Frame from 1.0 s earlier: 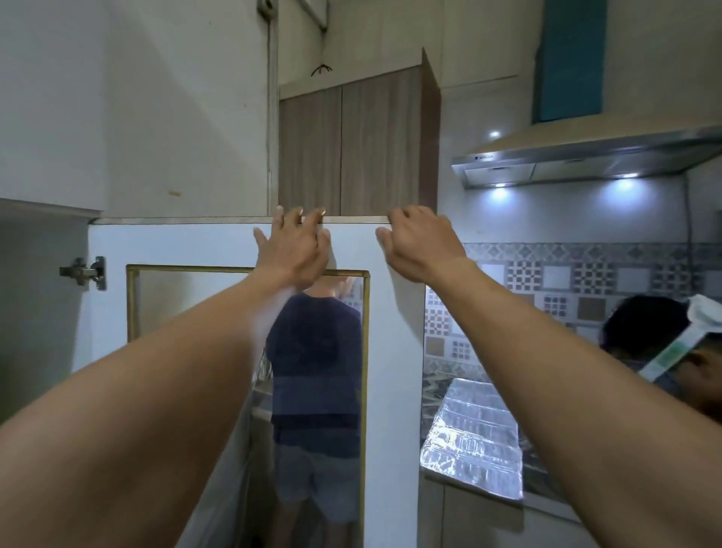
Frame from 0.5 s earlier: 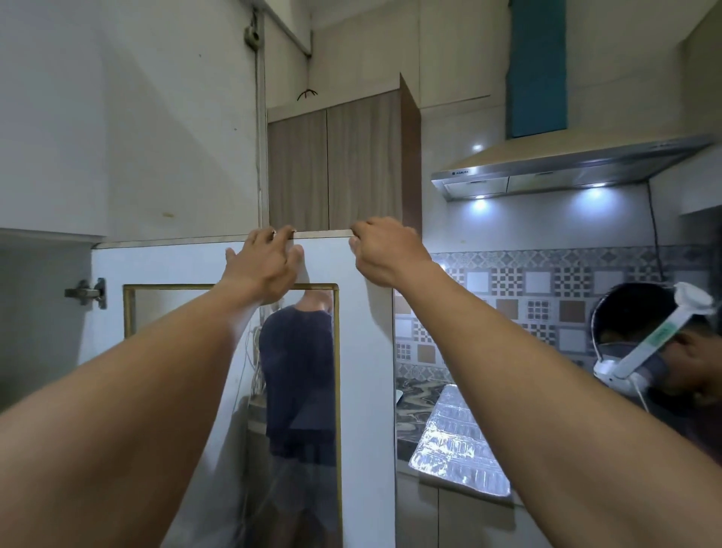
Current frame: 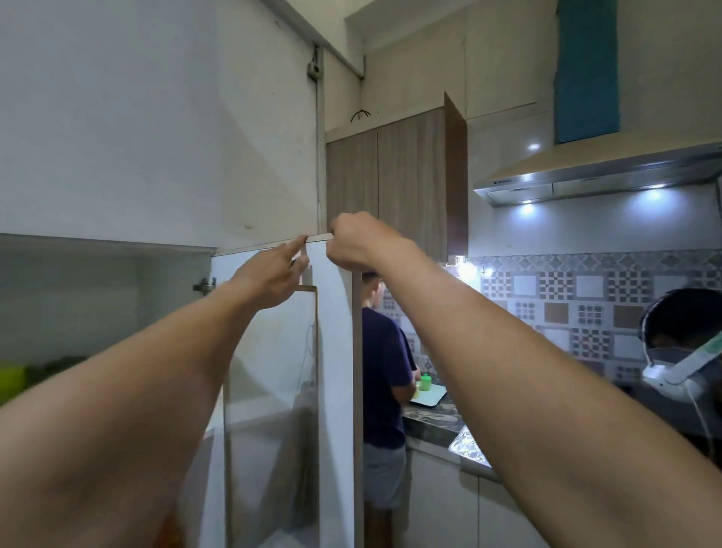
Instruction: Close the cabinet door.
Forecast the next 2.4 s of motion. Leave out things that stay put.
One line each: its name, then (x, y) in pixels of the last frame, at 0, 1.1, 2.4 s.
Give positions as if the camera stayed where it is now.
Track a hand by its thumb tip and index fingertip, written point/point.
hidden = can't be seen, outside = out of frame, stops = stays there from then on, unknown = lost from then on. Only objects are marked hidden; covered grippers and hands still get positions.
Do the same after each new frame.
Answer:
cabinet door with glass panel: (276, 429) (52, 417) (35, 372)
left hand: (303, 255)/(302, 233) outside outside
right hand: (340, 242)/(339, 249) (27, 288)/(32, 238) (20, 296)/(21, 253)

